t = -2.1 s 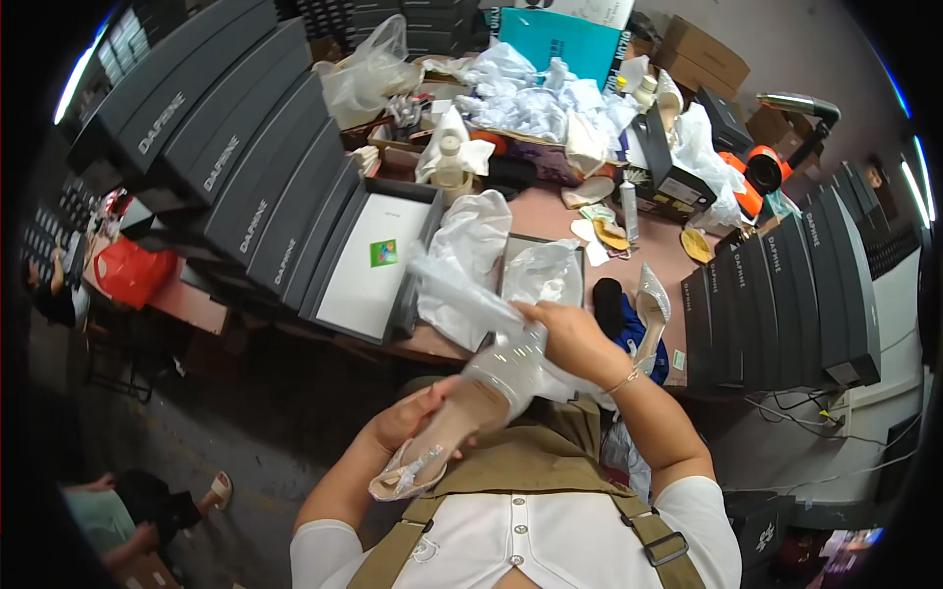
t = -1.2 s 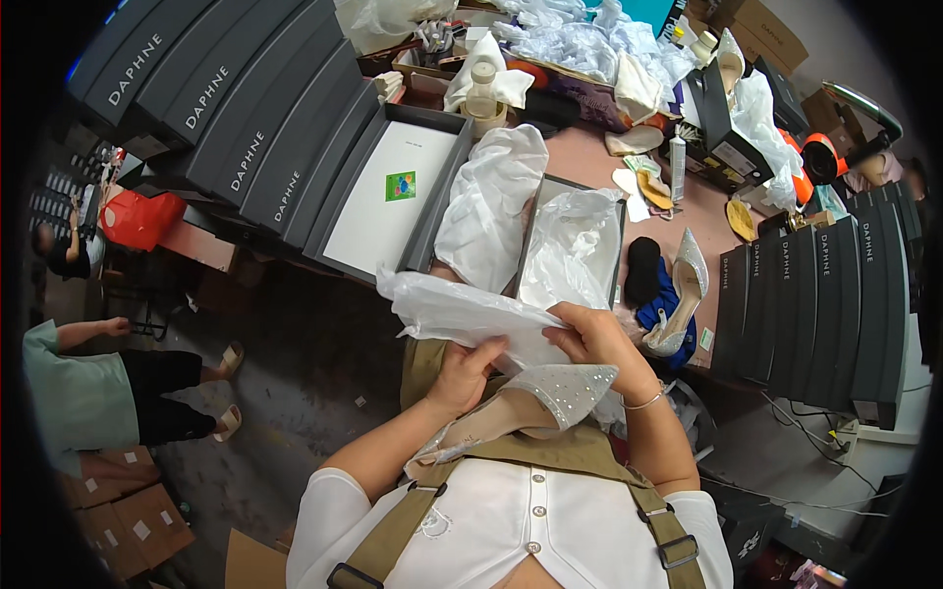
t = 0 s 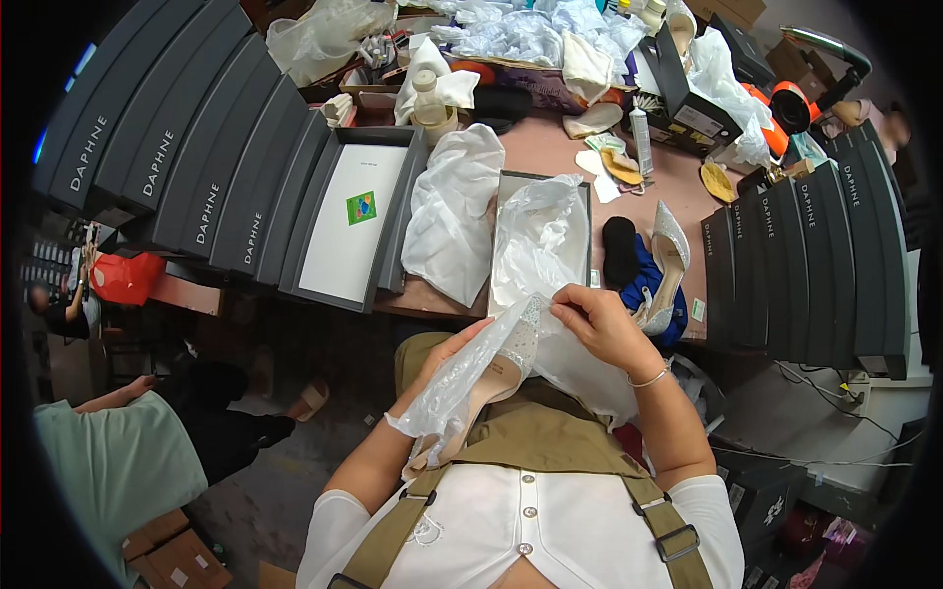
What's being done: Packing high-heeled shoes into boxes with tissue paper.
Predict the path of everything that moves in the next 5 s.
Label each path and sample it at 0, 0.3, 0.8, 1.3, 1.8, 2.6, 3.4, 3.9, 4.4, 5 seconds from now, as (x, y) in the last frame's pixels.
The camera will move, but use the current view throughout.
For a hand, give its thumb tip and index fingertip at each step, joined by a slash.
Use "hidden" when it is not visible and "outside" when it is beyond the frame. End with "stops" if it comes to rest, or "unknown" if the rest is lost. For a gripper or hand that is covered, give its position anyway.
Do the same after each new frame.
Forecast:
silver glitter high-heeled shoe: (483, 383) (462, 396) (462, 399) (468, 401) (465, 398) (502, 379) (501, 363) (501, 354) (439, 265) (476, 251)
translucent white wrapping sheet: (501, 350) (504, 357) (524, 333) (523, 362) (522, 339) (509, 294) (493, 284) (488, 271) (442, 198) hidden
translucent white wrapping sheet: (539, 236) (539, 236) (539, 236) (539, 236) (539, 236) (539, 236) (539, 236) (539, 236) (539, 236) (518, 219)
left hand: (482, 352)/(492, 320) (491, 350)/(496, 304) (482, 356)/(490, 313) (489, 365)/(495, 324) (476, 357)/(478, 317) (490, 317)/(475, 269) (479, 324)/(470, 271) (480, 309)/(478, 275) (426, 226)/(431, 173) (486, 203)/(486, 192)
right hand: (555, 314)/(557, 305) (529, 357)/(520, 349) (518, 377)/(515, 365) (566, 320)/(565, 285) (572, 329)/(573, 326) (498, 369)/(492, 344) (504, 324)/(514, 280) (517, 315)/(513, 264) (525, 332)/(538, 277) (561, 309)/(587, 256)

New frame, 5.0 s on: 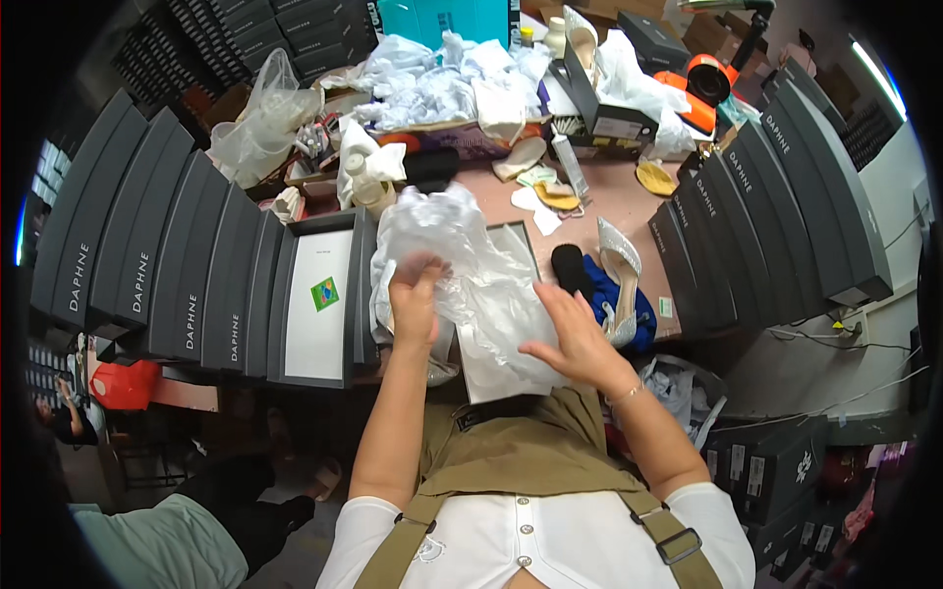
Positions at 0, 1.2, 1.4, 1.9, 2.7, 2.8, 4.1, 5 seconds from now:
translucent white wrapping sheet: (469, 272) (540, 350) (528, 357) (507, 344) (522, 366) (524, 365) (493, 358) (462, 378)
left hand: (436, 265)/(434, 255) (400, 335)/(396, 328) (384, 328)/(381, 330) (387, 344)/(384, 336) (401, 365)/(398, 363) (410, 370)/(402, 368) (382, 332)/(384, 319) (398, 350)/(385, 302)
right hand: (525, 346)/(538, 291) (578, 337)/(589, 305) (574, 375)/(578, 349) (609, 329)/(615, 307) (649, 326)/(652, 331) (650, 327)/(654, 332) (645, 360)/(648, 350) (489, 368)/(494, 361)

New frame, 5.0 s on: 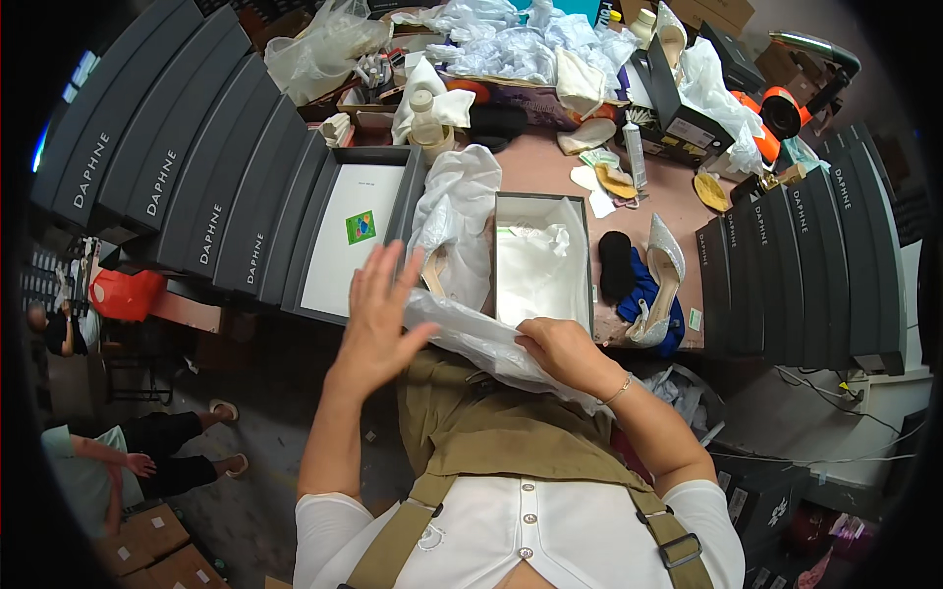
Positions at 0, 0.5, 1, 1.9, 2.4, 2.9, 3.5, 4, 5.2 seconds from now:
silver glitter high-heeled shoe: (662, 283) (662, 283) (662, 283) (563, 268) (515, 351) (487, 436) (521, 436) (496, 427) (481, 424)
translucent white wrapping sheet: (494, 346) (526, 354) (537, 370) (526, 288) (473, 305) (487, 265) (485, 340) (467, 355) (463, 401)
left hand: (431, 304)/(429, 251) (453, 310)/(453, 304) (430, 324)/(433, 310) (529, 312)/(590, 295) (498, 315)/(511, 298) (446, 394)/(504, 411) (491, 367)/(497, 350) (479, 409)/(481, 363) (489, 375)/(495, 349)
right hand: (518, 340)/(524, 334) (663, 381)/(666, 376) (568, 361)/(572, 354) (596, 340)/(590, 330) (561, 347)/(554, 332) (568, 347)/(531, 322) (569, 384)/(561, 367) (565, 381)/(555, 362) (510, 400)/(486, 384)

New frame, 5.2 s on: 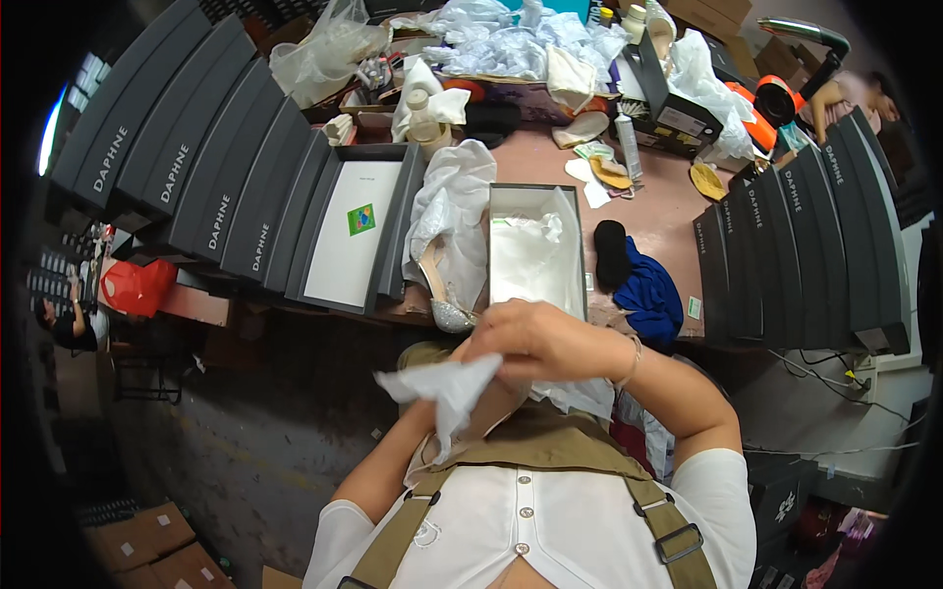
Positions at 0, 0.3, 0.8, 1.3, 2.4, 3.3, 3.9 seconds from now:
silver glitter high-heeled shoe: (479, 412) (468, 410) (466, 399) (470, 399) (499, 366) (492, 344) (507, 350)
translucent white wrapping sheet: (457, 383) (503, 373) (513, 369) (523, 371) (487, 311) (471, 279) (491, 292)
left hand: (484, 360)/(491, 336) (483, 371)/(491, 338) (491, 377)/(493, 338) (499, 385)/(499, 340) (486, 325)/(467, 275) (479, 317)/(452, 268) (491, 325)/(471, 272)
right hand: (498, 377)/(475, 361) (528, 407)/(524, 397) (561, 331)/(556, 296) (563, 327)/(565, 327) (495, 377)/(486, 347) (494, 303)/(495, 266) (527, 328)/(517, 279)

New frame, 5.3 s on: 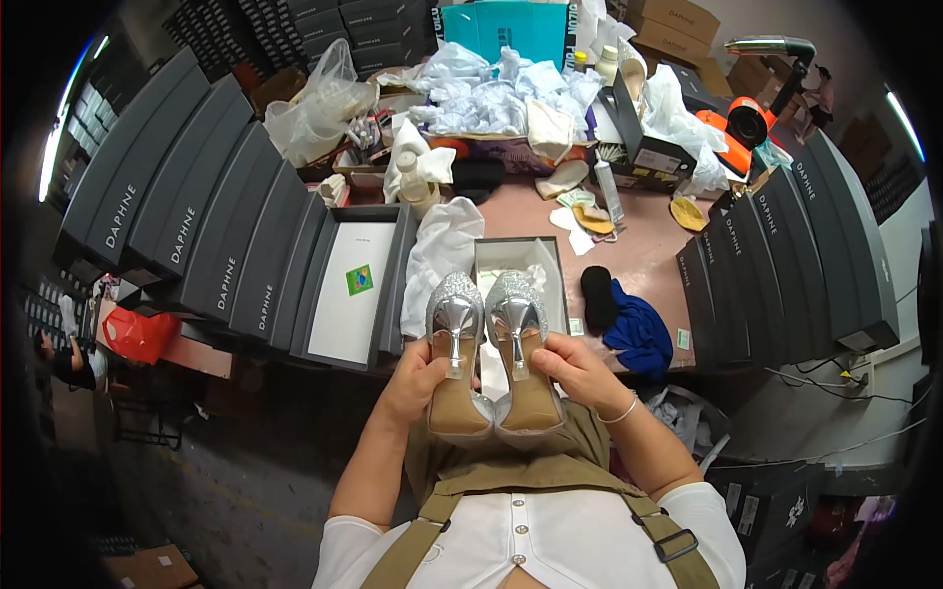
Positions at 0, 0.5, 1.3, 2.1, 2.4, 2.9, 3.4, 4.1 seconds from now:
silver glitter high-heeled shoe: (457, 358) (465, 376) (528, 399) (507, 339) (491, 387) (520, 378) (519, 331) (382, 344)
silver glitter high-heeled shoe: (523, 353) (534, 366) (664, 305) stops
translucent white wrapping sheet: (528, 430) (539, 423) (684, 333) stops
white fabric shoe bag: (441, 253) (441, 253) (441, 253) (454, 300) (446, 323) (472, 330) (520, 321) (373, 314)
left hand: (457, 360)/(470, 353) (444, 342)/(473, 339) (514, 372)/(521, 359) (434, 360)/(426, 364) (428, 367)/(424, 334) (495, 393)/(505, 376) (542, 446)/(559, 438) (386, 367)/(364, 341)
right hand: (533, 353)/(527, 366) (544, 340)/(536, 354) (550, 427)/(508, 377) (538, 382)/(504, 342) (540, 417)/(497, 387) (542, 397)/(502, 363) (498, 346)/(492, 319) (498, 433)/(480, 401)

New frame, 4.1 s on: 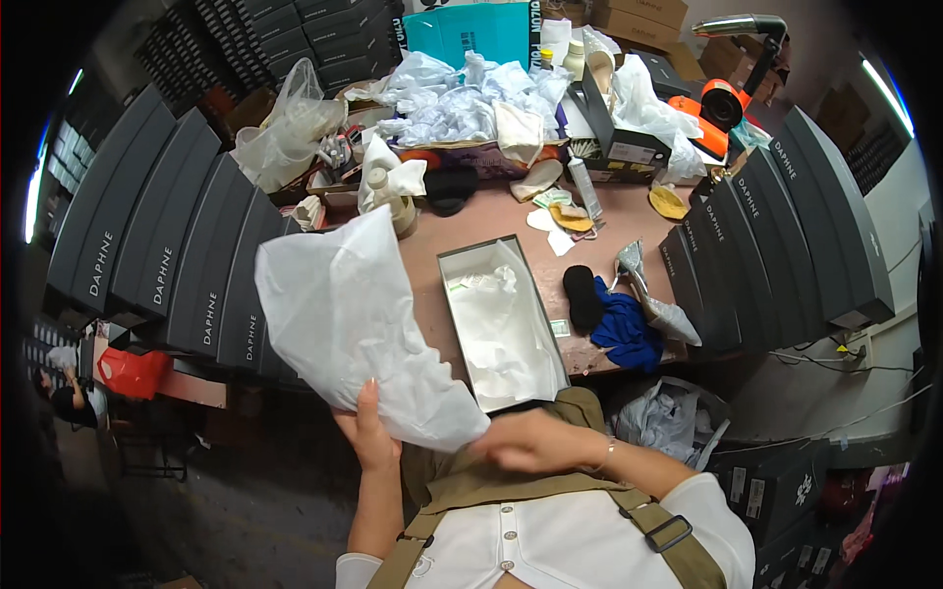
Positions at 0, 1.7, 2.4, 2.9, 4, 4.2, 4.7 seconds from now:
silver glitter high-heeled shoe: (651, 297) (651, 297) (653, 269) (655, 315) (556, 333) (560, 349) (560, 334)
translucent white wrapping sheet: (673, 322) (673, 322) (665, 278) (647, 283) hidden hidden hidden
white fabric shoe bag: (358, 331) (530, 315) (390, 281) (450, 328) (502, 301) (504, 306) (532, 282)
left hand: (374, 384)/(351, 359) (487, 337)/(488, 303) (332, 301)/(315, 279) (400, 328)/(404, 309) (469, 319)/(466, 303) (491, 323)/(495, 303) (549, 375)/(555, 345)
right hand: (491, 441)/(470, 411) (508, 350)/(508, 331) (650, 307)/(663, 290) (671, 338)/(676, 310) (631, 336)/(578, 332) (645, 353)/(587, 350) (545, 368)/(541, 344)

